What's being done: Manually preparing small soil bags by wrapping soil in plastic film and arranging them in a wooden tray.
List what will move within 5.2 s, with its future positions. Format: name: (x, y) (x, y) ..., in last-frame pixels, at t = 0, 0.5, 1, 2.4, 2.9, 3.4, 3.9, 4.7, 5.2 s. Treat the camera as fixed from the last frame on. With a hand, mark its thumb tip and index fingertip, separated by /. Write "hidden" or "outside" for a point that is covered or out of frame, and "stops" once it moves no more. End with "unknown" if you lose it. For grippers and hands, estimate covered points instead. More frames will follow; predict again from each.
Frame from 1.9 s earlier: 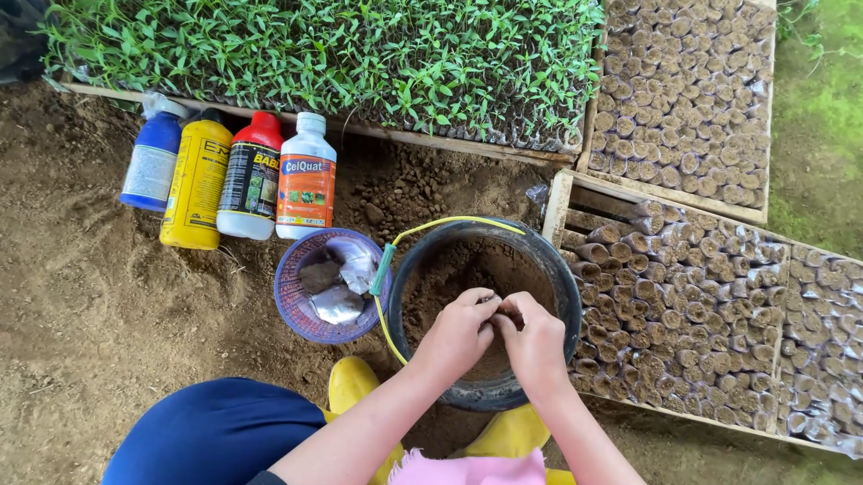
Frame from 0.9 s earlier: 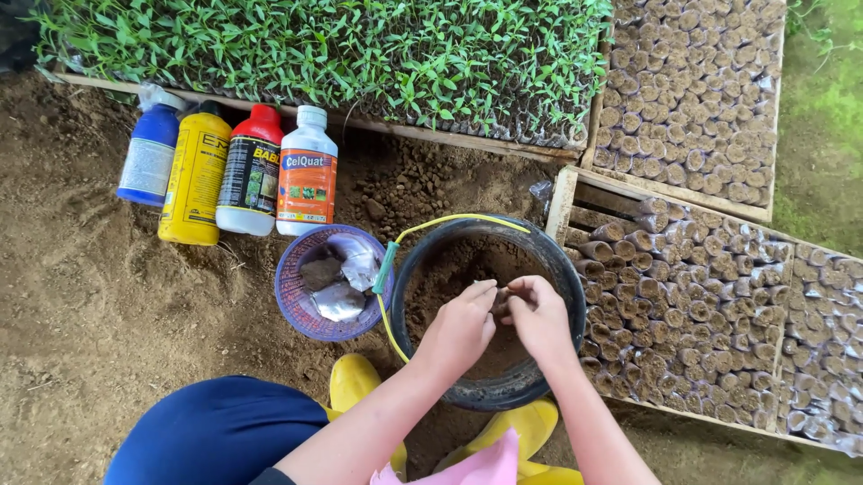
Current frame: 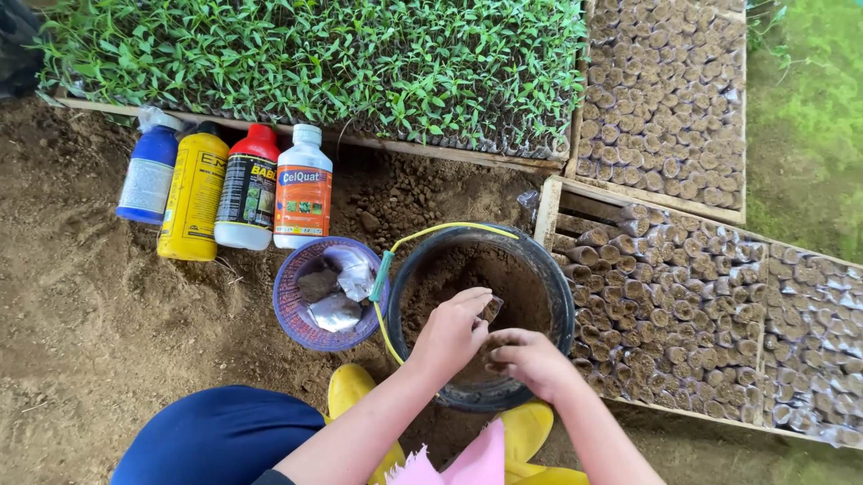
left hand: (476, 322)/(490, 294) (478, 328)/(491, 298) (481, 327)/(491, 300) (482, 320)/(491, 298) (481, 316)/(489, 292) (485, 314)/(487, 289) (481, 315)/(492, 290) (493, 320)/(498, 292) (494, 319)/(504, 292)
right hand: (493, 356)/(483, 342) (502, 333)/(497, 307) (507, 317)/(504, 295) (484, 316)/(488, 308) (485, 319)/(488, 320) (487, 348)/(482, 342) (462, 369)/(455, 362) (514, 315)/(503, 293) (496, 301)/(495, 287)

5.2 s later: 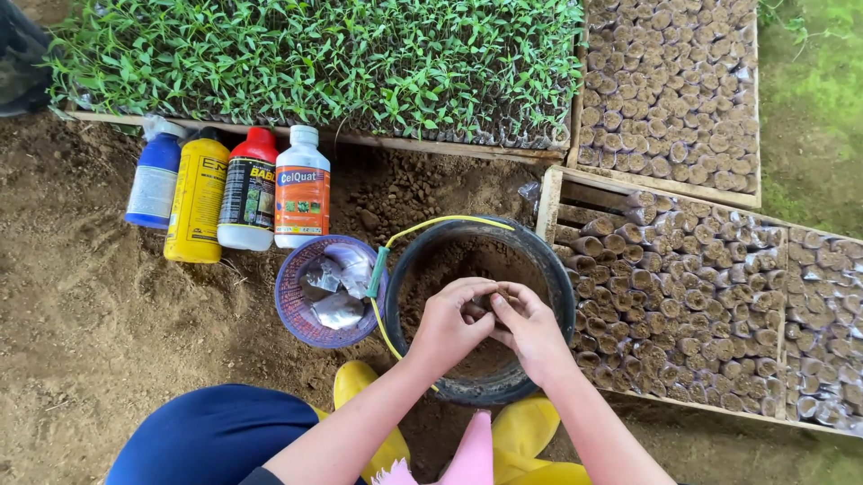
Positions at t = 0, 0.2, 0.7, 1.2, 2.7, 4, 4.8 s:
right hand: (491, 295)/(490, 282) (491, 298)/(493, 287) (492, 297)/(503, 297) (495, 291)/(505, 300) (488, 299)/(494, 284) (488, 294)/(485, 281) (496, 297)/(492, 286)

